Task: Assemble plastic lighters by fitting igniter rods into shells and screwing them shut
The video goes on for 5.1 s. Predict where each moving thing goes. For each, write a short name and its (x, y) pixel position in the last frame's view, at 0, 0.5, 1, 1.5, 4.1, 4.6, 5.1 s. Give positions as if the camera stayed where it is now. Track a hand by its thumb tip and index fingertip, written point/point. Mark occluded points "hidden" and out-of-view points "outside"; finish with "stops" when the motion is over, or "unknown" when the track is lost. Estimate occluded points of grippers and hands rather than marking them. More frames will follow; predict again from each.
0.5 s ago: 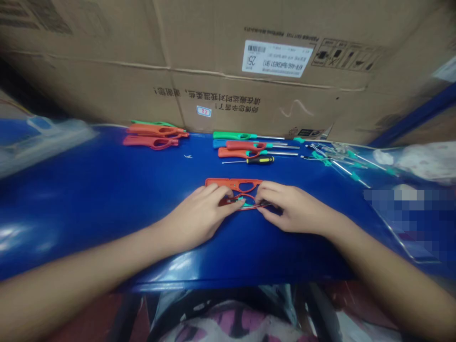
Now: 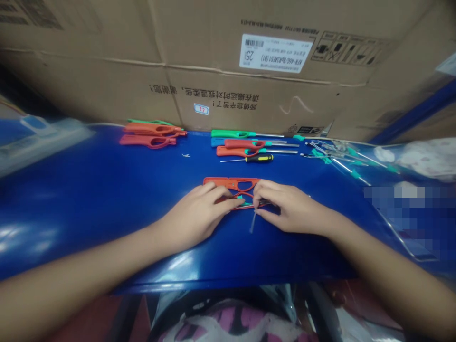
small translucent lighter gas tank: hidden hidden hidden hidden hidden (343, 147) (246, 183)
left hand: (229, 210)/(244, 204) (230, 210)/(241, 209) (228, 209)/(239, 208) (227, 212)/(240, 210) (227, 215)/(238, 214) (227, 216)/(238, 215) (231, 205)/(239, 179)
right hand: (261, 211)/(257, 209) (259, 208)/(259, 208) (275, 175)/(273, 177) (325, 160)/(326, 149) (325, 157)/(326, 158) (334, 154)/(338, 153) (270, 178)/(257, 171)

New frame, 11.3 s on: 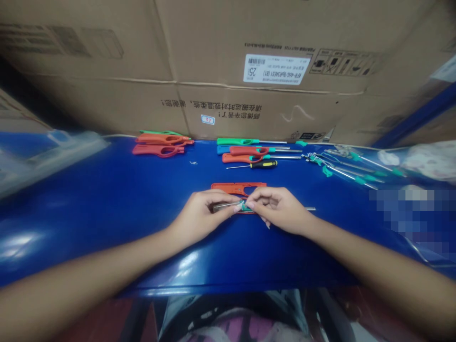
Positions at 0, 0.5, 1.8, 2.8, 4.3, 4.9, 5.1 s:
left hand: (240, 209)/(242, 204) (241, 209)/(244, 205) (241, 212)/(243, 208) (242, 209)/(244, 205) (223, 210)/(224, 207) (224, 212)/(230, 211) (226, 208)/(229, 201)
right hand: (246, 205)/(248, 208) (245, 205)/(247, 208) (245, 208)/(248, 212) (244, 208)/(249, 208) (250, 215)/(234, 202) (250, 216)/(237, 205) (262, 201)/(250, 195)

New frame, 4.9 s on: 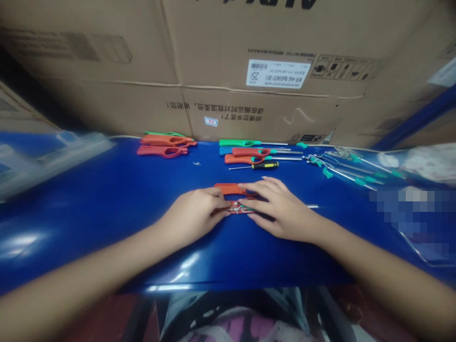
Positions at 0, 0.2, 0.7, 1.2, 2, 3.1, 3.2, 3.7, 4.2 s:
orange lighter shell with metal igniter rod and green trigger: (239, 207) (240, 205) (242, 206) (243, 205) (243, 206) (242, 208) (242, 208) (243, 202) (244, 195)
orange lighter shell cover half: (236, 188) (236, 188) (236, 188) (236, 188) (251, 180) (244, 204) (244, 204) (247, 199) (248, 192)
left hand: (227, 211)/(232, 210) (229, 207)/(232, 200) (236, 213)/(243, 212) (237, 213)/(246, 211) (233, 197)/(244, 182) (229, 213)/(231, 207) (228, 212)/(231, 207) (234, 208)/(236, 200) (229, 200)/(232, 194)
right hand: (253, 215)/(239, 204) (264, 201)/(252, 195) (258, 213)/(262, 211) (260, 207)/(263, 206) (264, 185)/(267, 184) (255, 212)/(249, 201) (254, 213)/(248, 200) (258, 204)/(254, 199) (264, 197)/(262, 192)

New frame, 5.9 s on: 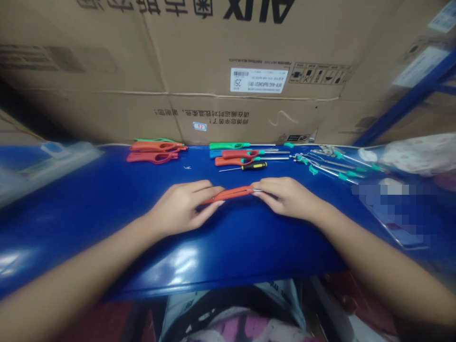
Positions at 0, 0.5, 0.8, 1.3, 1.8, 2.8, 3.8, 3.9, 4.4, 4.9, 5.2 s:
orange lighter shell with metal igniter rod and green trigger: (230, 196) (234, 202) (233, 201) (233, 203) (234, 202) (224, 196) (229, 202) (229, 200) (231, 207) (240, 199) (239, 201)
orange lighter shell cover half: (230, 192) (234, 197) (233, 198) (233, 198) (234, 200) (224, 194) (229, 199) (229, 197) (231, 204) (240, 197) (239, 199)
left hand: (219, 203)/(226, 192) (218, 209)/(228, 198) (219, 208)/(227, 197) (218, 210)/(227, 198) (223, 211)/(231, 201) (224, 193)/(223, 198) (226, 208)/(231, 192) (225, 207)/(231, 196) (230, 214)/(232, 209) (226, 202)/(230, 195) (226, 209)/(232, 196)
right hand: (256, 194)/(248, 191) (260, 198)/(253, 194) (253, 202)/(254, 198) (255, 202)/(250, 193) (247, 205)/(247, 199) (256, 190)/(256, 186) (254, 196)/(255, 199) (254, 195)/(253, 199) (247, 206)/(245, 203) (254, 189)/(253, 192) (251, 189)/(251, 193)

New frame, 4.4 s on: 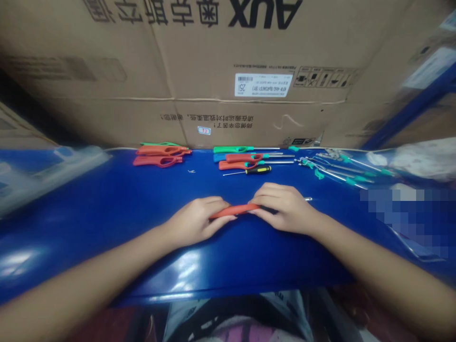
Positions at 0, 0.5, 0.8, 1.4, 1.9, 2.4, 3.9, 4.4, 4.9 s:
orange lighter shell with metal igniter rod and green trigger: (235, 212) (243, 204) (243, 206) (246, 205) (248, 208) (244, 209) (247, 207) stops
orange lighter shell cover half: (235, 209) (243, 202) (243, 204) (246, 203) (248, 206) (244, 207) (247, 205) stops
black and yellow screwdriver: (252, 171) (252, 171) (252, 171) (252, 171) (246, 176) (211, 174) (259, 167) (256, 173) (263, 172)
tiny silver screw: hidden hidden hidden hidden hidden (184, 174) (232, 189) (229, 198) (228, 192)
left hand: (233, 220)/(236, 214) (230, 207)/(234, 200) (230, 214)/(236, 201) (228, 207)/(235, 195) (233, 217)/(239, 202) (233, 221)/(237, 208) (228, 198)/(229, 188) (232, 203)/(233, 197) (228, 196)/(225, 192)
right hand: (252, 212)/(250, 209) (258, 194)/(258, 197) (255, 194)/(255, 198) (265, 182)/(258, 166) (258, 180)/(256, 176) (225, 175)/(222, 170) (276, 148)/(272, 159) (272, 152)/(268, 164) (272, 156)/(274, 159)

